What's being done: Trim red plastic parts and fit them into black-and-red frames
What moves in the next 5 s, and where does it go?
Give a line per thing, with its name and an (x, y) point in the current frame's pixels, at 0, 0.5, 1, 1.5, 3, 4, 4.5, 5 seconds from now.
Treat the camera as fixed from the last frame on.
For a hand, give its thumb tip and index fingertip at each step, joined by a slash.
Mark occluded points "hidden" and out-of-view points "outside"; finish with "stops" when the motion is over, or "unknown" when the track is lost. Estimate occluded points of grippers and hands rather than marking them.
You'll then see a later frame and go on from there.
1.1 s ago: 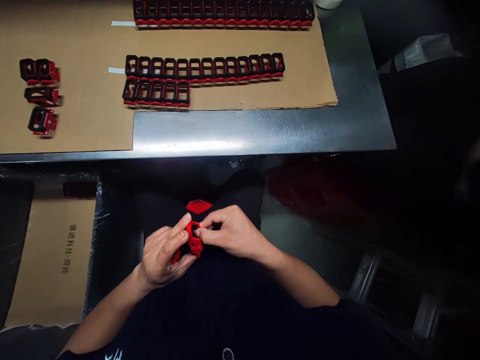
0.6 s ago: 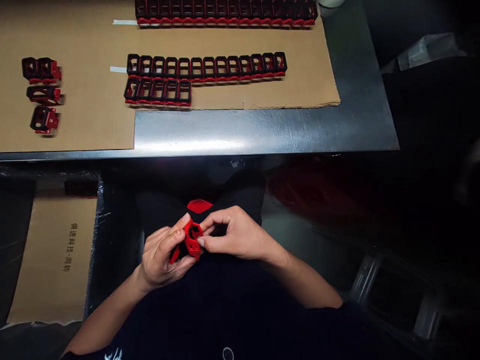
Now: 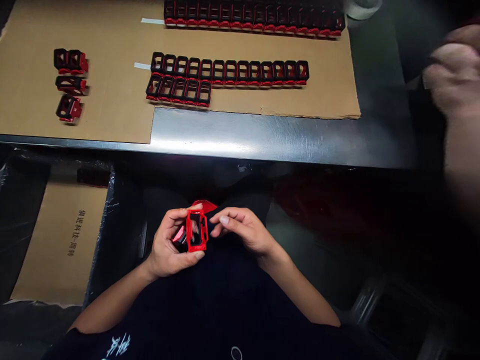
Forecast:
black-and-red plastic frame: (197, 230) (194, 227) (192, 220) (192, 216) (57, 180) hidden hidden hidden
black-and-red plastic frame: (180, 237) (179, 234) (176, 235) (176, 232) hidden (193, 216) (206, 223) (206, 224)
left hand: (204, 254)/(191, 214) (201, 250)/(188, 205) (197, 247)/(179, 205) (200, 236)/(176, 199) (67, 179)/(62, 181) (189, 189)/(206, 182) (199, 189)/(217, 196) (204, 241)/(211, 203)
right hand: (220, 218)/(212, 223) (203, 242)/(193, 237) (201, 231)/(196, 218) (204, 216)/(197, 225) (204, 210)/(205, 209) (183, 240)/(188, 194) (191, 246)/(203, 204) (192, 248)/(204, 207)

